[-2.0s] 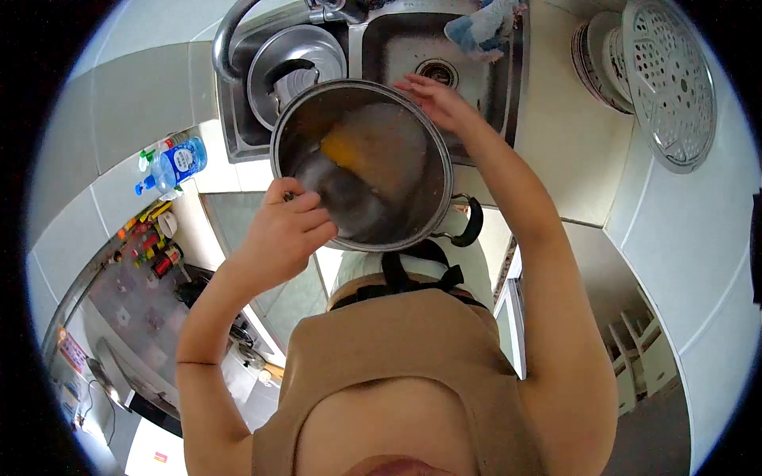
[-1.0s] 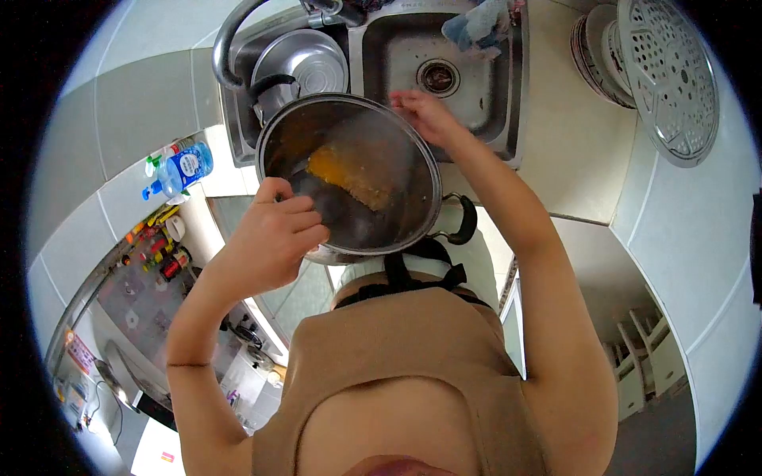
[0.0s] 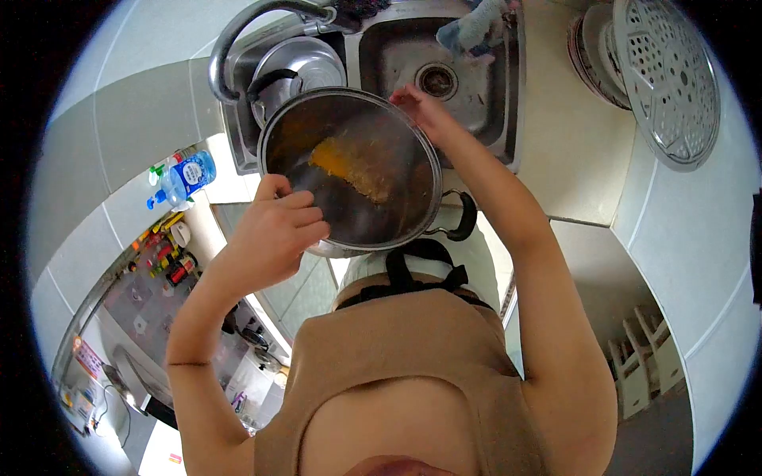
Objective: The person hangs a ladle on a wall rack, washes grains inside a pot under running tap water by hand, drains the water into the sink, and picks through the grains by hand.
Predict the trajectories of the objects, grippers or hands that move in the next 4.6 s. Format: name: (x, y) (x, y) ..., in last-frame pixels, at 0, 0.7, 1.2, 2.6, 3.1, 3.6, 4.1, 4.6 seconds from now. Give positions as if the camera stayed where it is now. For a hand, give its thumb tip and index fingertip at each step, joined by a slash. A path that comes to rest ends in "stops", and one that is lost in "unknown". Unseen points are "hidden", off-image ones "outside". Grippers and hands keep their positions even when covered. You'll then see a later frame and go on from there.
steel pot with black handles: (350, 169) (341, 173) (327, 178) (325, 185) (326, 187) (327, 184) stops
left hand: (300, 239)/(309, 239) (303, 245)/(309, 247) (301, 245)/(307, 250) (306, 250)/(310, 254) stops
right hand: (408, 82)/(395, 94) (420, 78)/(410, 81) (340, 160)/(327, 162) (354, 180)/(347, 172) (358, 181)/(335, 174) (369, 177)/(362, 175) (346, 183)/(329, 179) (366, 170)/(340, 164)

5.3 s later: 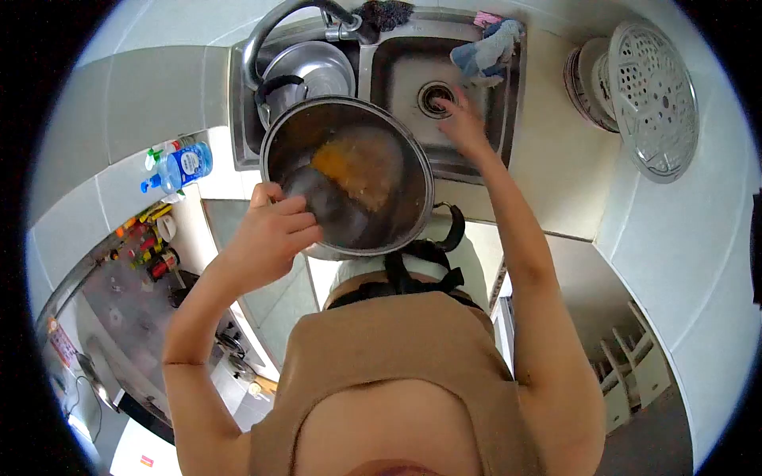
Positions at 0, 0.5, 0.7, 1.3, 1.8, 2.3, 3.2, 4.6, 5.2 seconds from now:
steel pot with black handles: (346, 176) (345, 172) (349, 168) (355, 162) (356, 159) (354, 160) (329, 186) (309, 214) (309, 214)
handful of mixed grains: hidden hidden hidden hidden (421, 101) (435, 94) (321, 155) (300, 235) (309, 229)
left hand: (296, 240)/(308, 240) (296, 239)/(296, 238) (307, 236)/(297, 230) (314, 224)/(304, 219) (307, 229)/(308, 225) (315, 228)/(316, 228) (300, 251)/(301, 246) (281, 224)/(278, 219) (293, 228)/(289, 220)
right hand: (440, 102)/(429, 93) (404, 87)/(386, 97) (399, 87)/(388, 98) (396, 95)/(387, 105) (425, 82)/(410, 83) (442, 72)/(417, 78) (317, 140)/(304, 139) (288, 221)/(286, 220) (323, 178)/(277, 206)

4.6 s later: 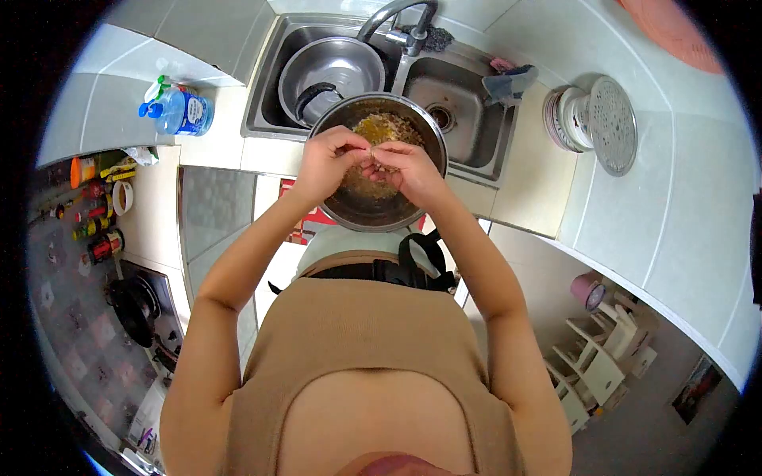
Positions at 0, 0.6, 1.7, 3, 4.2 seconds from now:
left hand: (365, 155)/(363, 150) (382, 158)/(387, 148) (372, 145)/(373, 143) (372, 145)/(374, 141) (389, 153)/(393, 150)
right hand: (377, 151)/(367, 155) (429, 122)/(372, 134) (429, 118)/(365, 132) (396, 146)/(385, 148) (434, 123)/(372, 146)

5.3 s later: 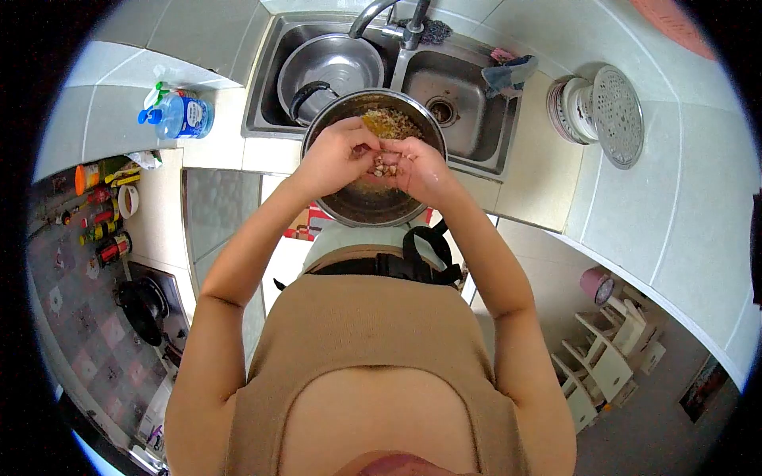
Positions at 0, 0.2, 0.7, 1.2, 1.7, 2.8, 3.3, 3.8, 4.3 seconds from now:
steel pot with black handles: (374, 157) (374, 157) (374, 157) (374, 157) (374, 157) (374, 157) (375, 152) (350, 132) (299, 115)
left hand: (368, 153)/(374, 150) (366, 150)/(375, 144) (361, 142)/(364, 136) (365, 155)/(371, 149) (375, 133)/(379, 127) (341, 126)/(336, 107) (338, 196)/(340, 193) (315, 186)/(319, 181) (264, 167)/(271, 166)
right hand: (392, 138)/(369, 142) (392, 142)/(369, 142) (394, 147)/(377, 135) (407, 137)/(377, 131) (385, 163)/(379, 147) (368, 154)/(365, 159) (386, 128)/(367, 128) (366, 141)/(334, 115) (388, 45)/(380, 52)

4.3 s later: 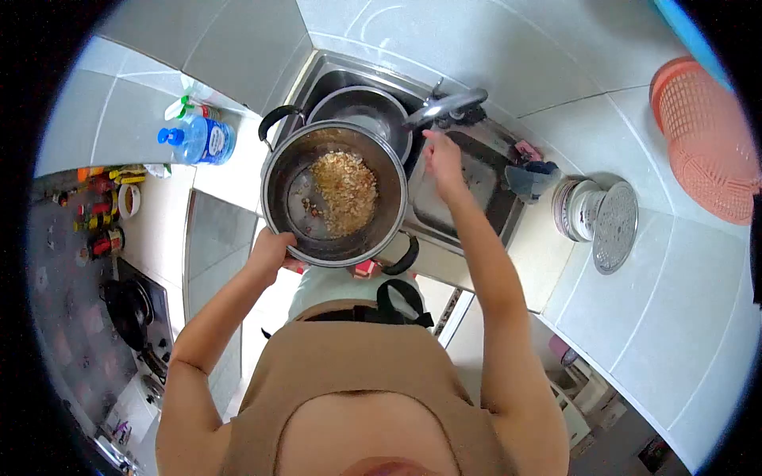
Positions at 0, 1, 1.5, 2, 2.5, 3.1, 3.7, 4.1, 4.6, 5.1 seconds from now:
steel pot with black handles: (335, 193) (290, 180) (291, 184) (287, 182) (290, 183) (296, 177) (350, 163) (368, 161) (375, 153) (379, 152)
left hand: (293, 239)/(298, 235) (251, 229)/(255, 222) (250, 237)/(256, 230) (245, 234)/(252, 227) (248, 234)/(255, 226) (251, 226)/(260, 220) (303, 195)/(310, 190) (318, 189)/(324, 179) (327, 183)/(331, 178) (327, 182)/(334, 181)
right hand: (433, 135)/(422, 138) (433, 90)/(439, 83) (428, 88)/(426, 93) (428, 87)/(428, 93) (423, 87)/(426, 91) (363, 137)/(374, 128) (374, 130)/(365, 131) (391, 164)/(394, 164) (369, 185)/(364, 165) (348, 137)/(350, 135)

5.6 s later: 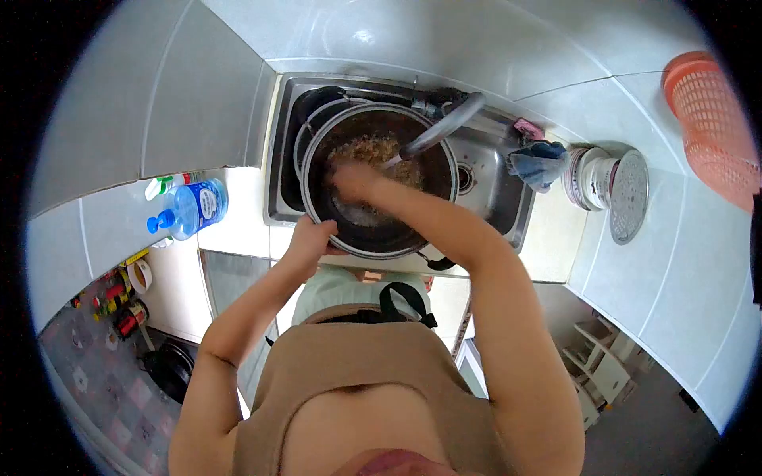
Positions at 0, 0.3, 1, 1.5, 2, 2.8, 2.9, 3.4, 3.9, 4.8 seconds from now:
steel pot with black handles: (379, 180) (379, 188) (381, 186) (369, 181) (366, 197) (382, 198) (382, 188) (365, 196) (387, 217) (459, 251)
chrome faucet lever: (414, 95) (414, 95) (414, 95) (414, 95) (414, 95) (414, 95) (414, 95) (402, 85) (419, 100) (419, 100)
left hand: (335, 226)/(335, 219) (335, 233)/(335, 226) (333, 231)/(337, 223) (326, 229)/(330, 220) (325, 243)/(331, 235) (333, 242)/(338, 234) (333, 234)/(335, 220) (317, 243)/(322, 233) (339, 263)/(343, 255) (425, 315)/(462, 280)
right hand: (347, 190)/(339, 184) (374, 183)/(366, 177) (364, 236)/(363, 232) (363, 178)/(362, 170) (394, 139)/(393, 134) (428, 119)/(430, 112) (432, 115)/(436, 112) (393, 82)/(387, 88) (431, 187)/(434, 171) (509, 244)/(500, 232)

